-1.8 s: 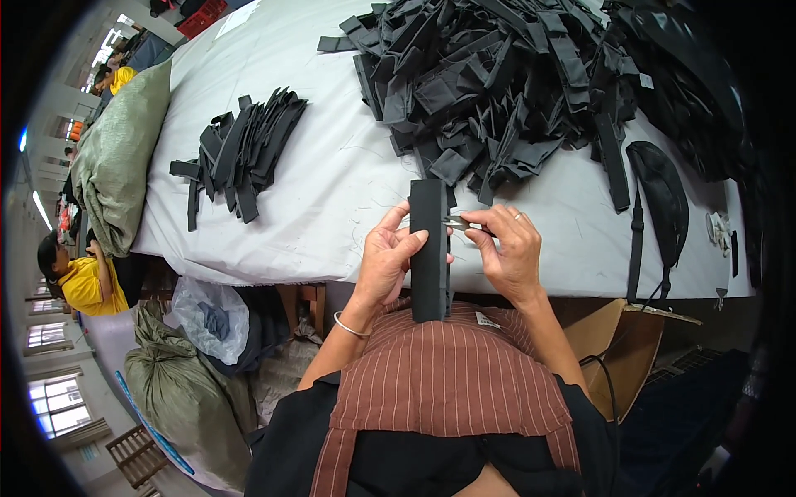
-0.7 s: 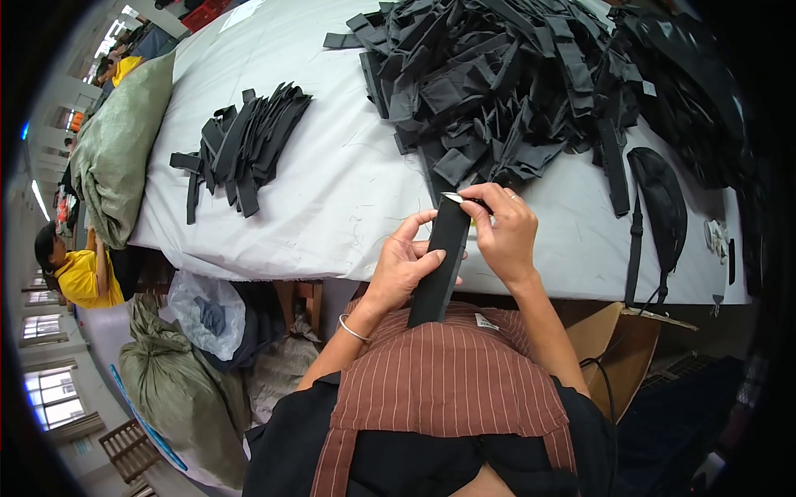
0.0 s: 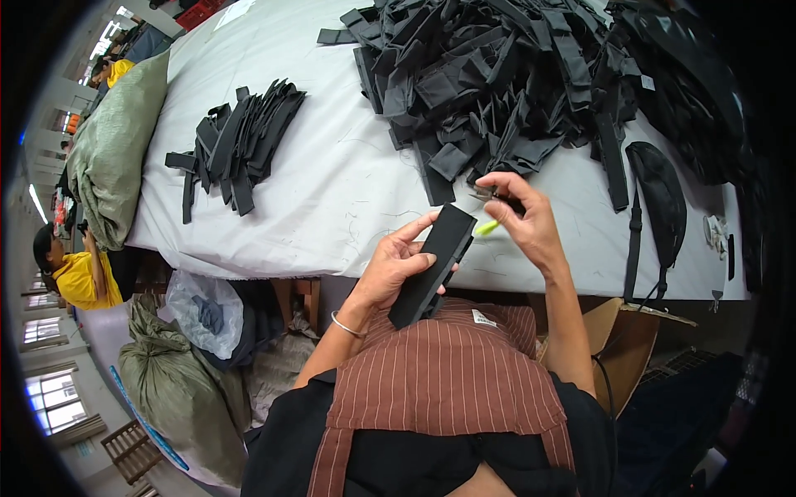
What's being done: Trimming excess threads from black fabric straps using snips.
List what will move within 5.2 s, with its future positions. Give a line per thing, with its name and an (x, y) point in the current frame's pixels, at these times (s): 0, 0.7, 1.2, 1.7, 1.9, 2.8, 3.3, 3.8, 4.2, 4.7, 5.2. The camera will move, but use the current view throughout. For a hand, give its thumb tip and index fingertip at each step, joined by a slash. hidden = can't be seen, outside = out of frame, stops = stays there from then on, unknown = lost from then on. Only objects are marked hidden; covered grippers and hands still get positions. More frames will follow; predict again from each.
thread snips with yellow-green tassel: (495, 195) (443, 292) (449, 263) (447, 268) (455, 249) (456, 243) (474, 248) (469, 249) (464, 249) (483, 218) (481, 231)
black fabric strap: (434, 265) (436, 256) (427, 242) (428, 241) (429, 245) (439, 261) (424, 263) (425, 262) (426, 264) (448, 257) (437, 253)
left hand: (434, 258)/(439, 212) (421, 233)/(425, 235) (417, 224)/(402, 224) (418, 226)/(401, 226) (424, 230)/(410, 221) (435, 251)/(442, 230) (433, 253)/(426, 235) (437, 255)/(432, 226) (438, 254)/(433, 224) (451, 277)/(437, 235) (432, 234)/(439, 232)
right hand: (480, 206)/(479, 196) (450, 278)/(437, 267) (444, 271)/(451, 255) (444, 272)/(450, 263) (450, 258)/(454, 247) (457, 245)/(456, 236) (470, 253)/(469, 240) (466, 254)/(467, 245) (463, 255)/(464, 246) (461, 221)/(470, 216) (458, 234)/(458, 224)

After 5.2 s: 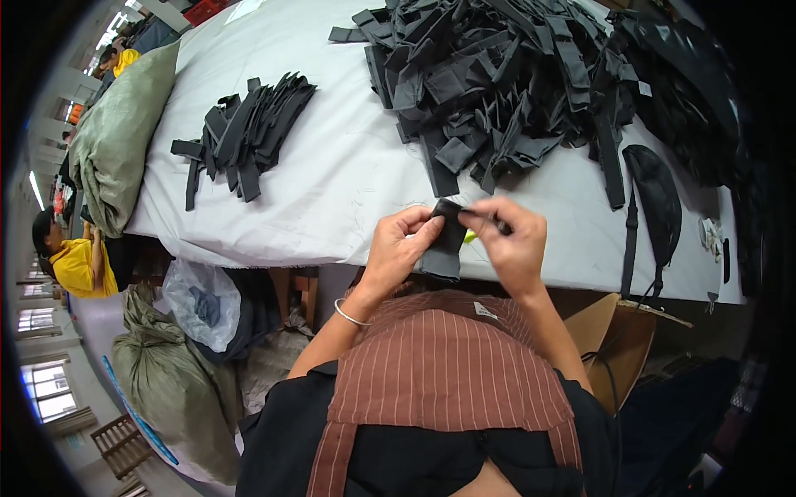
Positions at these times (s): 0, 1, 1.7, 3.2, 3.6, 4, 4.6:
thread snips with yellow-green tassel: (488, 217) (475, 220) (470, 225) (482, 227) (478, 227) (471, 226) (491, 229)
black fabric strap: (443, 241) (441, 245) (441, 248) (440, 248) (437, 250) (437, 252) (438, 216)
left hand: (439, 221)/(445, 221) (433, 227)/(437, 234) (436, 230)/(438, 239) (432, 232)/(423, 243) (436, 228)/(420, 243) (433, 232)/(414, 246) (427, 252)/(425, 238)
right hand: (465, 221)/(466, 210) (480, 229)/(474, 211) (477, 227)/(470, 216) (479, 234)/(483, 220) (476, 233)/(479, 221) (472, 232)/(473, 222) (480, 236)/(483, 217)

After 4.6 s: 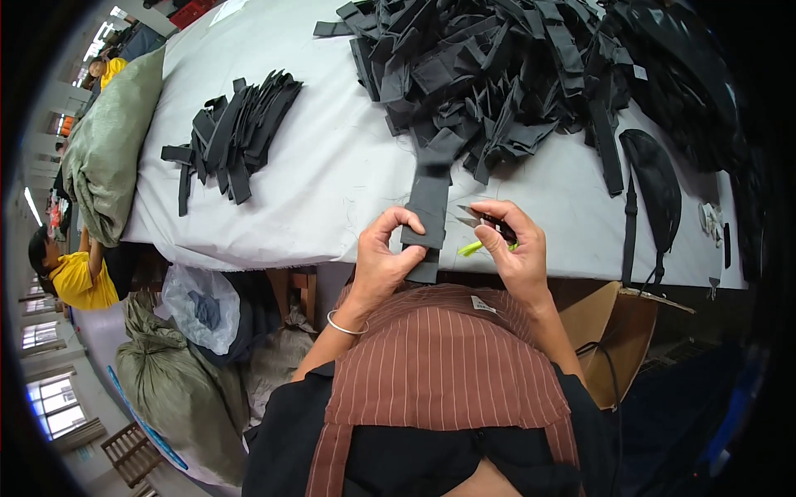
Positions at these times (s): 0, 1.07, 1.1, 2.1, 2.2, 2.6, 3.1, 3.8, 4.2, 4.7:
thread snips with yellow-green tassel: (484, 220) (463, 239) (464, 238) (457, 260) (471, 274) (449, 257) (444, 267) (469, 216) (453, 218) (440, 222)
black fabric strap: (429, 209) (421, 209) (420, 208) (415, 205) (414, 200) (402, 202) (420, 200) (430, 207) stops
left hand: (420, 246)/(417, 232) (421, 238)/(413, 229) (422, 238)/(413, 230) (422, 234)/(408, 220) (420, 231)/(402, 209) (401, 226)/(380, 188) (401, 221)/(412, 201) (422, 234)/(431, 213) (431, 238)/(434, 218) (431, 241)/(435, 222)
right hand: (472, 228)/(475, 208) (454, 245)/(461, 235) (457, 244)/(463, 235) (438, 273)/(435, 263) (449, 279)/(445, 274) (440, 255)/(438, 244) (439, 258)/(430, 250) (462, 222)/(469, 210) (450, 225)/(456, 213) (440, 228)/(448, 216)

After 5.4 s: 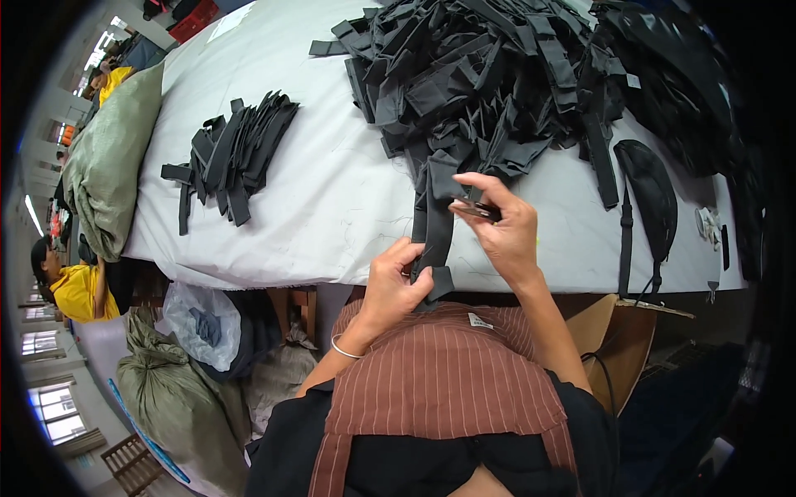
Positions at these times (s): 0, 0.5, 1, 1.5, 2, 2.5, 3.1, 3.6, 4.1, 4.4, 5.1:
thread snips with yellow-green tassel: (475, 209) (460, 239) (463, 232) (466, 238) (467, 237) (456, 249) (463, 246) (461, 251) (462, 253) (459, 247) (452, 244)
black fabric strap: (435, 230) (427, 230) (434, 225) (425, 239) (408, 237) (421, 229) stops
left hand: (426, 271)/(428, 255) (420, 269)/(425, 250) (426, 270)/(427, 245) (429, 231)/(411, 198) (419, 232)/(408, 209) (429, 232)/(423, 212) (439, 235)/(432, 216) stops
right hand: (455, 208)/(461, 186) (449, 233)/(451, 225) (438, 231)/(453, 205) (435, 247)/(439, 220) (456, 245)/(458, 225) (453, 256)/(458, 246) (464, 250)/(468, 243) (466, 251)/(465, 246) (467, 252)/(467, 248) (463, 252)/(466, 244) (456, 250)/(455, 238)

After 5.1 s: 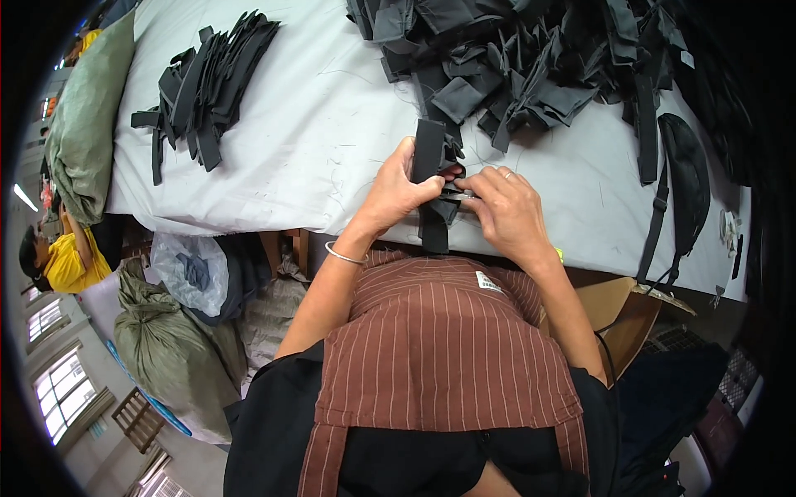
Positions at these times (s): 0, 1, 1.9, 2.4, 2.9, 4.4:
thread snips with yellow-green tassel: (463, 194) (460, 196) (449, 212) (499, 199) (560, 180) (508, 129)
black fabric strap: (433, 181) (421, 185) (227, 82) (208, 104) stops
black fabric strap: hidden hidden hidden outside (410, 135) (458, 173)
left hand: (440, 180)/(439, 154) (427, 176)/(427, 151) (240, 74)/(208, 62) outside (432, 111)/(438, 104) (461, 213)/(440, 182)
right hand: (466, 201)/(467, 187) (462, 205)/(459, 188) (439, 219)/(432, 206) (478, 195)/(471, 188) (531, 177)/(539, 152) (512, 136)/(514, 115)

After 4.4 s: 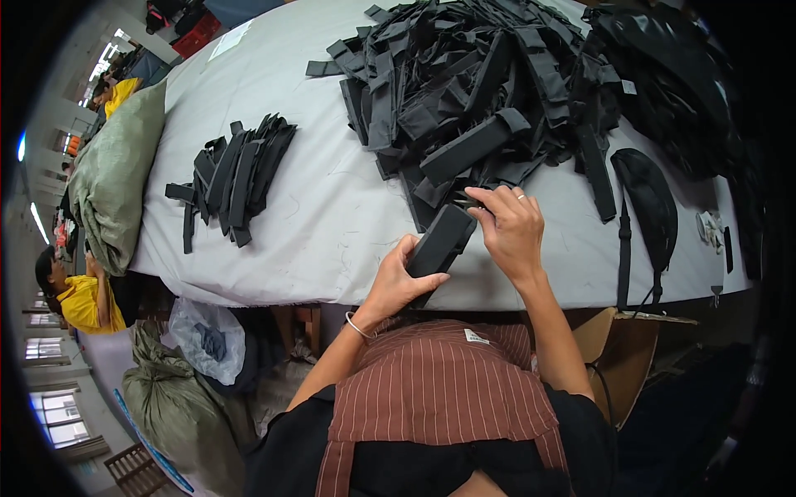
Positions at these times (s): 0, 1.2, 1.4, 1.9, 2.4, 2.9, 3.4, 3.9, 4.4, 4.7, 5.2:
thread snips with yellow-green tassel: (471, 204) (476, 254) (475, 250) (460, 259) (456, 235) (467, 225) (451, 268) (447, 255) (465, 229) (448, 227) (458, 224)
black fabric strap: (439, 246) (412, 283) (426, 250) (422, 227) (423, 244) (429, 246) (425, 244) (437, 250) (440, 255) (428, 261) (434, 257)
left hand: (445, 277)/(426, 255) (392, 297)/(414, 267) (402, 252)/(418, 219) (430, 259)/(436, 231) (423, 272)/(427, 238) (426, 280)/(433, 250) (424, 278)/(424, 263) (431, 284)/(430, 269) (436, 292)/(436, 272) (423, 293)/(423, 270) (433, 302)/(434, 264)
right hand: (476, 208)/(474, 192) (458, 270)/(454, 239) (447, 267)/(445, 245) (439, 261)/(449, 240) (456, 241)/(457, 225) (464, 230)/(466, 217) (447, 271)/(451, 258) (443, 257)/(450, 252) (459, 229)/(468, 226) (444, 227)/(455, 229) (454, 222)/(467, 227)

